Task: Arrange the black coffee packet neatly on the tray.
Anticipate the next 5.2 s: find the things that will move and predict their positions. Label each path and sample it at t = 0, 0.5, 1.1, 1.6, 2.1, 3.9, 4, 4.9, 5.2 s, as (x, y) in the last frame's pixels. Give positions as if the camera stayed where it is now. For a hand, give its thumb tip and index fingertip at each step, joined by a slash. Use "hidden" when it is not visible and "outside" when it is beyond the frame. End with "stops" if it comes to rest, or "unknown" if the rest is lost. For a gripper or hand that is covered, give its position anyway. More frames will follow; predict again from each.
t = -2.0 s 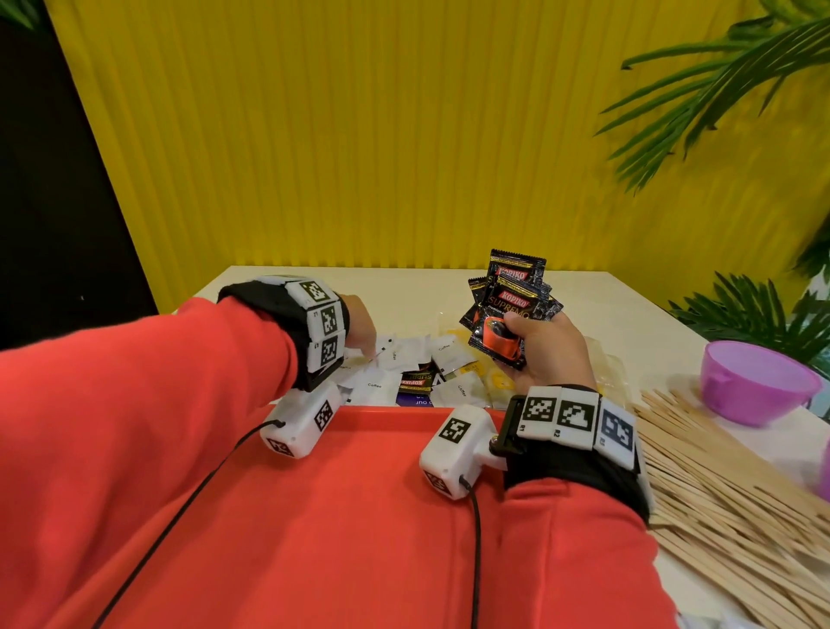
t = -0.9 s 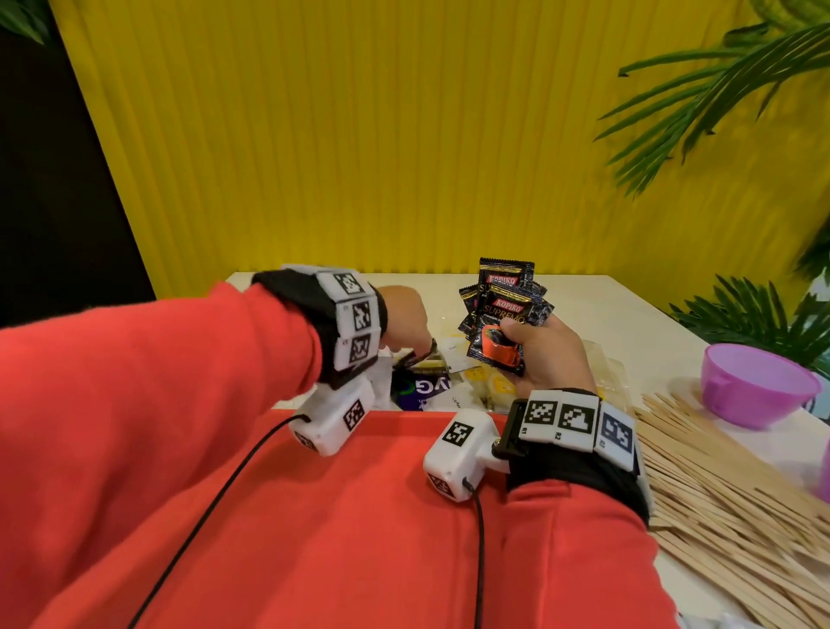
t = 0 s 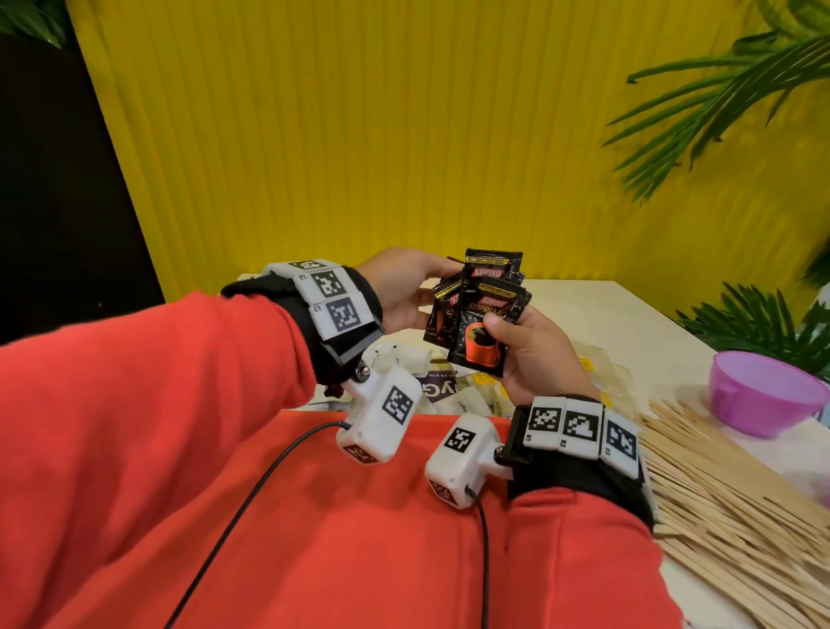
bunch of black coffee packets: (480, 309) (499, 311) (508, 309) (534, 304) (529, 304) (332, 399) (324, 400) (342, 421) (338, 433)
single black coffee packet: (445, 311) (466, 311) hidden hidden hidden hidden hidden hidden hidden
bunch of white coffee packets: (399, 362) (399, 362) (410, 383) (431, 391) (413, 374) stops
left hand: (460, 270)/(474, 273) (400, 364)/(370, 355) (408, 362)/(372, 351) (470, 374)/(455, 330) (465, 378)/(424, 366) unknown
right hand: (478, 317)/(475, 296) (497, 319)/(504, 303) (505, 319)/(512, 304) (529, 314)/(537, 302) (523, 313)/(532, 302) (327, 443)/(337, 405) (336, 445)/(332, 414) (369, 374)/(346, 355) (352, 394)/(336, 376)

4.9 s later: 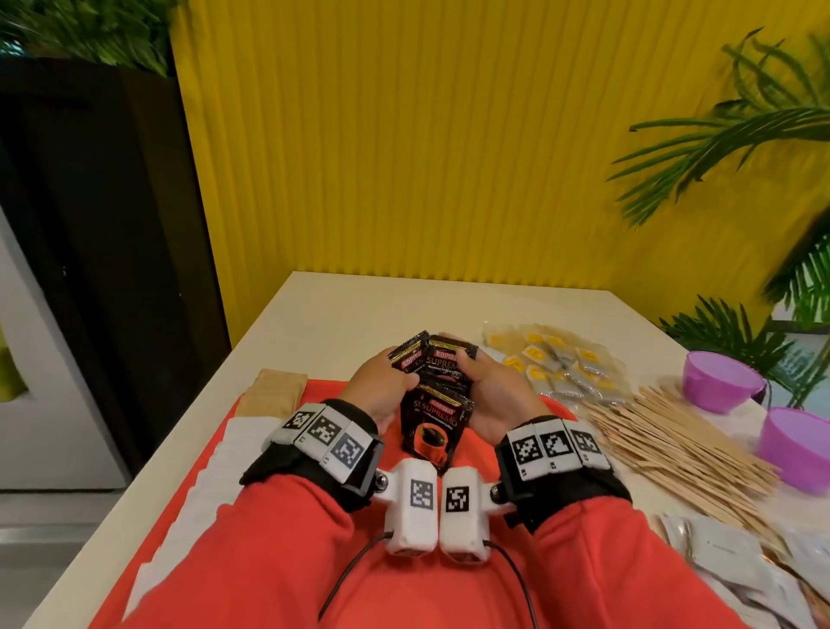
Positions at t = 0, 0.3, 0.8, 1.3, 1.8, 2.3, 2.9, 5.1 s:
bunch of black coffee packets: (434, 389) (430, 397) (425, 400) (416, 402) (411, 381) (413, 398) (409, 426) (356, 384)
left hand: (413, 385)/(427, 354) (416, 391)/(429, 370) (414, 395)/(422, 373) (426, 439)/(429, 414) (424, 394)/(426, 366) (425, 413)/(428, 384) (404, 413)/(420, 369) (340, 382)/(347, 358)
right hand: (454, 357)/(437, 343) (442, 370)/(425, 358) (443, 423)/(417, 362) (441, 415)/(417, 360) (428, 342)/(441, 343) (422, 372)/(400, 319) (418, 397)/(410, 379) (355, 420)/(358, 417)

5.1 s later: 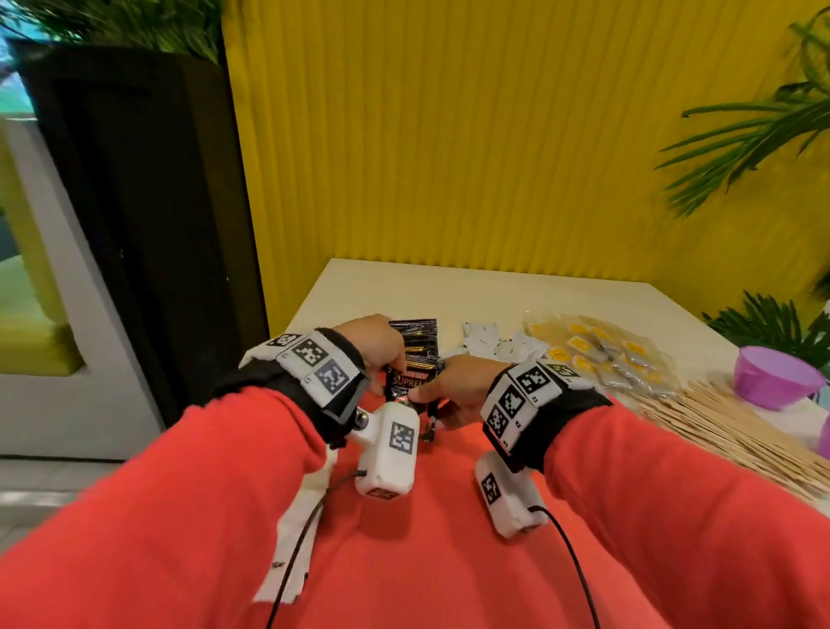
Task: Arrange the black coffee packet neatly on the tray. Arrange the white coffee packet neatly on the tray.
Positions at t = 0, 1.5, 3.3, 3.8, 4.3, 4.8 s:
bunch of black coffee packets: (415, 367) (368, 404) (353, 402) stops
bunch of white coffee packets: (493, 345) (493, 345) (493, 345) (493, 345) (500, 356) (514, 313)
left hand: (398, 366)/(400, 343) (366, 427)/(374, 343) (469, 413)/(449, 400) unknown
right hand: (411, 402)/(415, 400) (375, 409)/(373, 406) (464, 487)/(458, 421) (544, 326)/(540, 328) (541, 313)/(536, 313) (520, 316)/(520, 307)

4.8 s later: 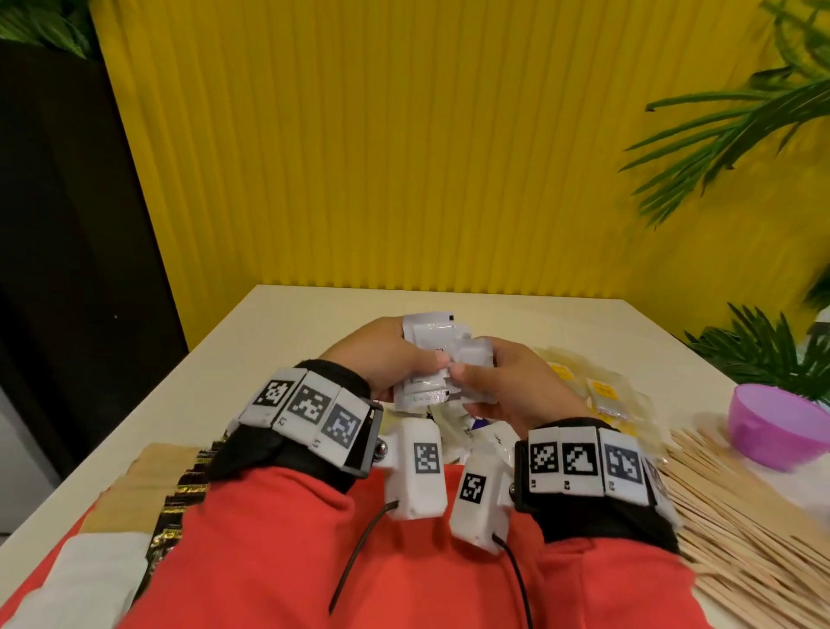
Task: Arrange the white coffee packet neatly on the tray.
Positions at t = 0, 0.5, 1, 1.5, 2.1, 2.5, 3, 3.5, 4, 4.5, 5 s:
bunch of white coffee packets: (438, 359) (444, 352) (439, 350) (409, 352) (437, 361) (442, 344) (442, 366) (487, 339) (471, 335) (500, 318) (468, 325)
left hand: (443, 363)/(456, 345) (434, 352)/(441, 338) (434, 351)/(445, 339) (415, 350)/(427, 338) (442, 384)/(450, 348) (423, 337)/(418, 320) (448, 360)/(442, 341) (409, 323)/(421, 313) (420, 302)/(426, 317) (423, 319)/(424, 341) (428, 311)/(442, 330)
right hand: (444, 364)/(444, 352) (487, 359)/(465, 328) (477, 337)/(461, 323) (466, 342)/(463, 322) (462, 325)/(465, 317) (448, 364)/(459, 350) (414, 379)/(419, 375) (459, 347)/(456, 335) (452, 355)/(458, 335) (476, 337)/(484, 314) (439, 344)/(441, 319)

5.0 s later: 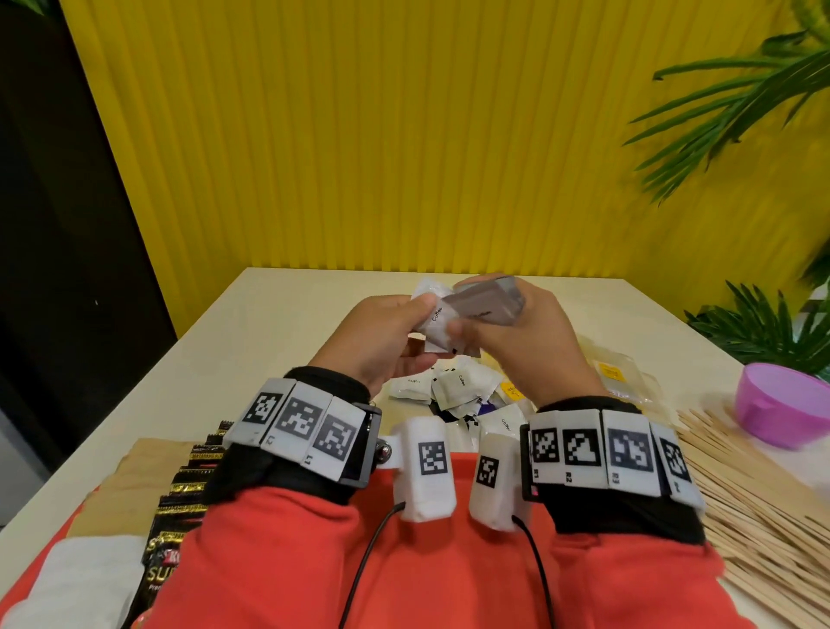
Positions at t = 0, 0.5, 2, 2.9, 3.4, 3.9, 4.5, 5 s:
bunch of white coffee packets: (475, 307) (480, 309) (479, 321) (444, 316) (465, 321) (464, 335) (546, 327) (552, 323)
left hand: (435, 293)/(450, 313) (463, 308)/(459, 323) (464, 329)/(442, 292) (435, 307)/(471, 298) (456, 328)/(489, 313) (459, 351)/(482, 332) (467, 413)/(467, 448) (469, 426)/(459, 453)
right hand: (448, 328)/(451, 301) (436, 335)/(459, 293) (452, 329)/(448, 305) (426, 375)/(458, 242) (427, 363)/(447, 273) (442, 350)/(439, 312) (520, 334)/(521, 302) (533, 330)/(529, 293)

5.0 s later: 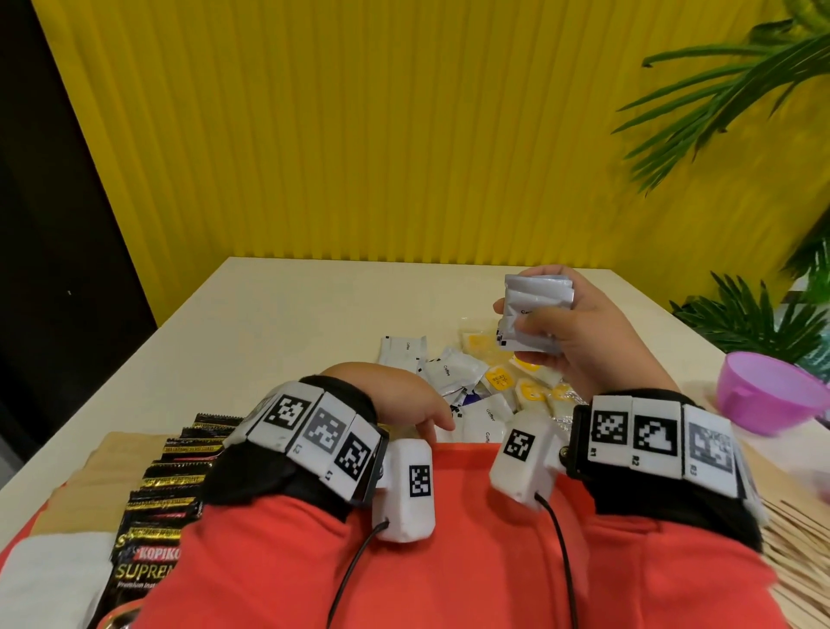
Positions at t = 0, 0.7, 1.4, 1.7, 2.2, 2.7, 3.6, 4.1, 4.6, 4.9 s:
bunch of white coffee packets: (536, 311) (522, 326) (517, 334) (564, 326) (587, 326) (544, 321) (552, 325) (581, 316) (566, 323) (525, 324)
single white coffee packet: hidden (438, 350) (488, 333) hidden hidden hidden hidden hidden hidden hidden
single white coffee packet: hidden hidden hidden hidden (479, 414) (464, 305) (519, 328) hidden hidden hidden
single white coffee packet: hidden hidden hidden (499, 423) (499, 423) (499, 423) (499, 423) (492, 383) (485, 346) (486, 309)
left hand: (453, 416)/(442, 444) (409, 365)/(438, 350) (471, 348)/(498, 317) (489, 390)/(489, 380) (476, 406)/(470, 420) (452, 338)/(465, 311) (488, 386)/(497, 386) (515, 418)/(493, 418) (476, 353)/(492, 349) (497, 325)/(497, 308)
right hand: (516, 319)/(512, 281) (499, 328)/(492, 296) (512, 347)/(491, 331) (554, 335)/(544, 317) (572, 331)/(571, 308) (531, 330)/(518, 301) (551, 338)/(518, 310) (576, 324)/(576, 293) (559, 332)/(551, 304) (521, 336)/(496, 302)

